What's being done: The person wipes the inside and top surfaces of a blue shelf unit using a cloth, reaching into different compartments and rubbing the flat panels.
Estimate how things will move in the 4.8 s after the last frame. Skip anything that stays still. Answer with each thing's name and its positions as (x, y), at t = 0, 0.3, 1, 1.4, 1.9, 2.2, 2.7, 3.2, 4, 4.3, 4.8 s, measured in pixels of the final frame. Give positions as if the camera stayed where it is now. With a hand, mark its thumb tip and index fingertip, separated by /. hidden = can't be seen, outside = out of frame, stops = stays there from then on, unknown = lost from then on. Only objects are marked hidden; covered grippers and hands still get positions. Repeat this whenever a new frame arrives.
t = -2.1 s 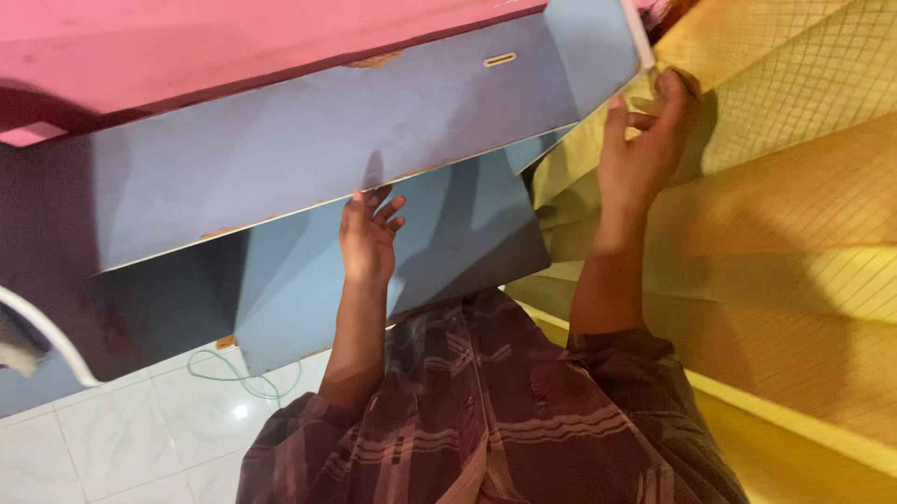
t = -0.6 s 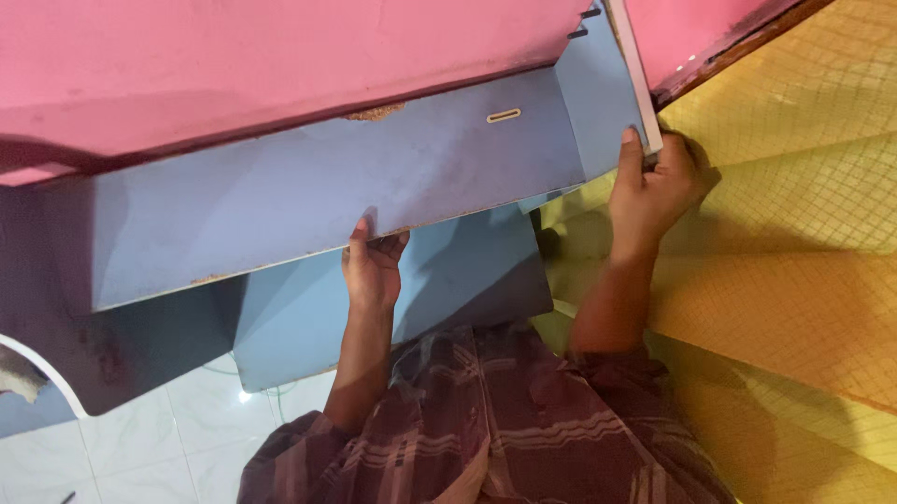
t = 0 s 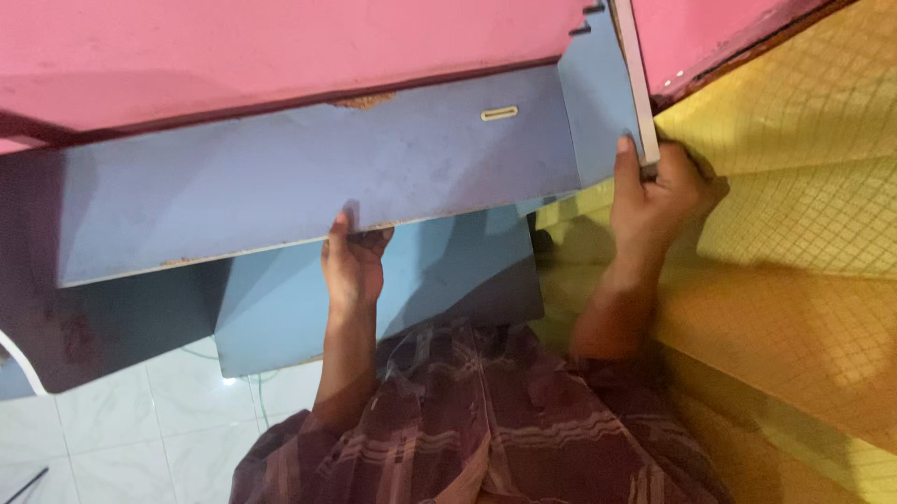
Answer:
grey and pink cloth: outside outside outside outside outside outside (5, 298) (192, 339) (251, 114) (233, 131) (328, 139)
left hand: (339, 217)/(355, 205) (337, 222)/(354, 206) (312, 239)/(342, 223) (288, 259)/(309, 242) (143, 327)/(171, 315) (67, 293)/(37, 289) (31, 324)/outside (161, 336)/(148, 323) (158, 309)/(162, 306) (162, 309)/(170, 305) (272, 304)/(274, 296)
right hand: (619, 143)/(634, 158) (613, 152)/(625, 167) (519, 215)/(556, 184) (432, 217)/(439, 194) (314, 242)/(307, 220) (228, 281)/(212, 264) (208, 296)/(191, 282) (230, 317)/(236, 300) (229, 148)/(229, 102) (228, 150)/(205, 112) (316, 155)/(316, 113)

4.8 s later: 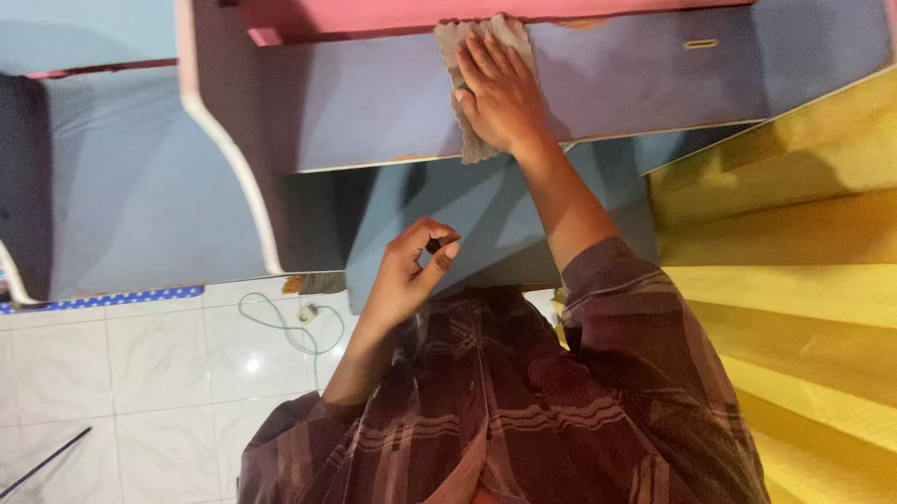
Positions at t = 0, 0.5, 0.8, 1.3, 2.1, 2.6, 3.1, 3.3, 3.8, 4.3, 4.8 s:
grey and pink cloth: (484, 73) (594, 78) (657, 72) (665, 103) (366, 127) (363, 238) (332, 345) (246, 448) (181, 488) (229, 423) (165, 332)
left hand: (456, 247)/(452, 239) (540, 251)/(533, 243) (574, 266)/(569, 257) (541, 278)/(534, 266) (415, 341)/(409, 329) (416, 339)/(408, 331) (336, 363)/(324, 350) (283, 395)/(257, 375) (233, 422)/(224, 425) (257, 388)/(245, 385) (195, 297)/(183, 290)
right hand: (460, 93)/(462, 45) (553, 95)/(563, 46) (617, 68)/(640, 20) (632, 107)/(645, 70) (372, 142)/(351, 121) (368, 211)/(376, 215) (400, 264)/(359, 259) (339, 350)/(305, 362) (280, 417)/(252, 379) (295, 360)/(281, 352) (299, 255)/(289, 245)

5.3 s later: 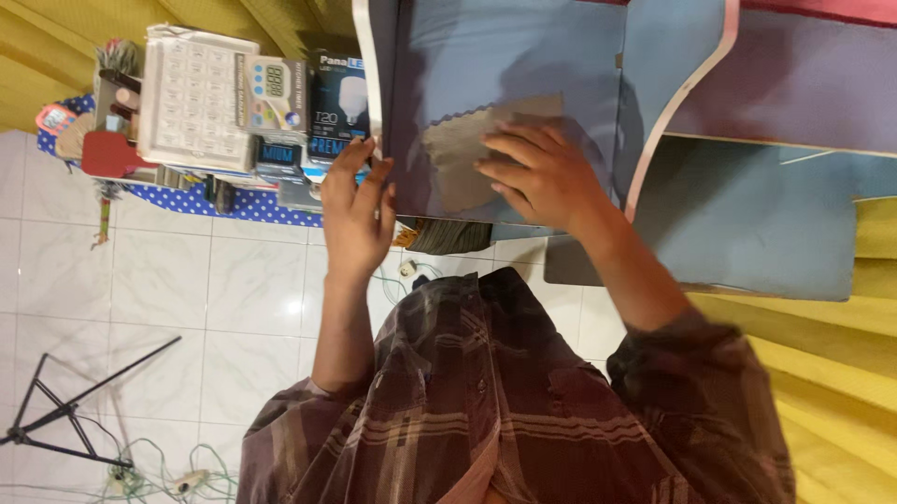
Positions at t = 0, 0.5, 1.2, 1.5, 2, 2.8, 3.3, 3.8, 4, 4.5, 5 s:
grey and pink cloth: (484, 148) (471, 89) (551, 48) (572, 70) (491, 117) (549, 165) (691, 167) (620, 24) outside (614, 26) hidden
left hand: (388, 191)/(391, 166) (404, 211)/(399, 195) (428, 209)/(427, 199) (435, 222)/(430, 197) (442, 252)/(430, 225) (486, 239)/(486, 230) (579, 246)/(573, 226) (626, 252)/(582, 194) (618, 248)/(576, 195) (635, 239)/(596, 191) (634, 233)/(602, 187)
right hand: (496, 182)/(486, 161) (424, 118)/(414, 83) (505, 48)/outside (532, 77)/(569, 30) (443, 147)/(465, 93) (539, 198)/(521, 165) (719, 176)/(693, 169) outside outside outside outside

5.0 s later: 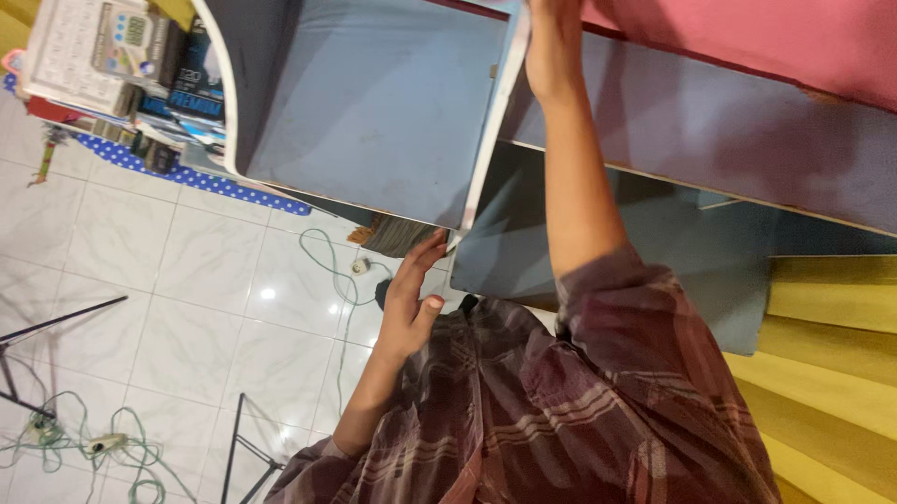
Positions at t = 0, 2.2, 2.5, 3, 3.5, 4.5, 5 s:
grey and pink cloth: hidden hidden (257, 35) (273, 202) (282, 209) (314, 205) (462, 204)
left hand: (439, 297)/(443, 245) (240, 285)/(275, 241) (214, 281)/(249, 239) (173, 297)/(210, 259) (220, 269)/(230, 217) (219, 296)/(243, 250) (346, 293)/(333, 261)
right hand: outside outside (265, 96)/(251, 80) (252, 229)/(246, 224) (265, 228)/(247, 214) (289, 283)/(297, 216) (415, 232)/(460, 187)

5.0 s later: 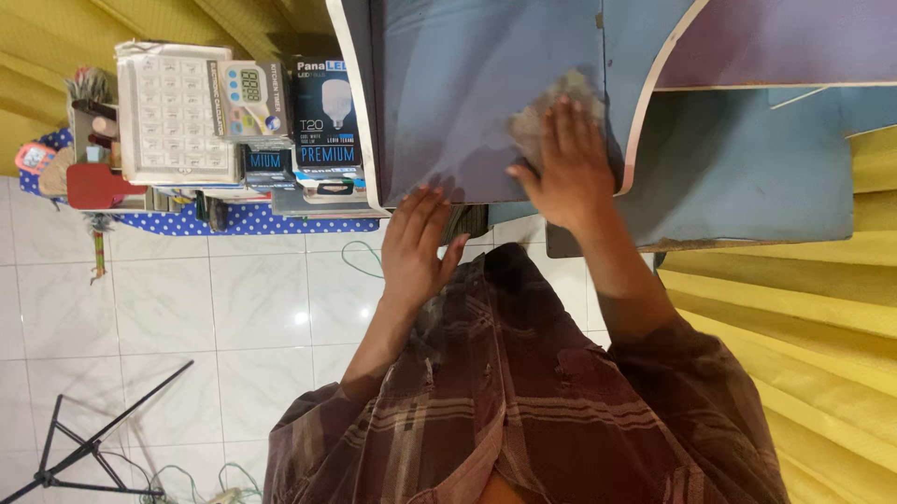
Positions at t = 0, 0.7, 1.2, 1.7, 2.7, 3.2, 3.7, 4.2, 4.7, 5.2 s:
grey and pink cloth: (556, 119) outside (572, 24) (594, 155) (622, 56) outside outside (674, 84) (588, 144) (536, 166)
left hand: (463, 235)/(444, 205) (471, 231)/(470, 210) (463, 221)/(464, 210) (465, 217)/(462, 210) (537, 227)/(539, 208) (588, 244)/(590, 226) (620, 257)/(622, 240) (594, 280)/(596, 267) (554, 320)/(554, 308) (601, 311)/(599, 298)
right hand: (510, 162)/(548, 102) (461, 24)/outside (550, 51)/(589, 5) (586, 184)/(597, 156) (630, 78)/(623, 49) outside outside (694, 46)/(682, 33) (605, 146)/(597, 133) (555, 150)/(533, 138)

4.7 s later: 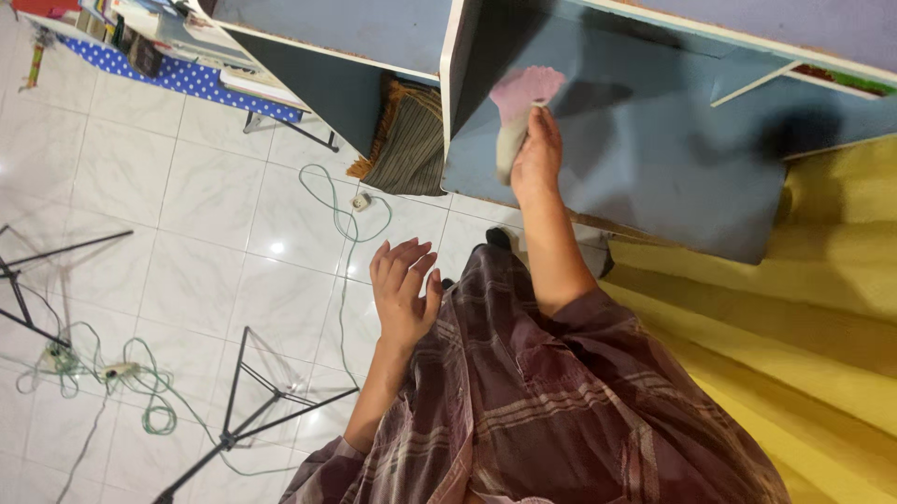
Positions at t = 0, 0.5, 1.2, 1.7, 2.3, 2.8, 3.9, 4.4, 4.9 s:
grey and pink cloth: (520, 109) (468, 124) hidden hidden (527, 114) hidden (538, 97) (565, 106) (591, 115)
left hand: (434, 271)/(434, 258) (482, 269)/(481, 254) (551, 246)/(547, 233) (579, 230)/(573, 209) (573, 225)/(568, 209) (569, 233)/(562, 219) (569, 233)/(565, 218) (559, 240)/(557, 226) (551, 256)/(549, 239)
right hand: (535, 113)/(532, 100) (486, 109)/(470, 95) (478, 103)/(470, 102) (478, 65)/(473, 66) (504, 144)/(508, 124) (522, 78)/(533, 71) (525, 117)/(524, 80) (572, 81)/(593, 69) (558, 145)/(587, 110)

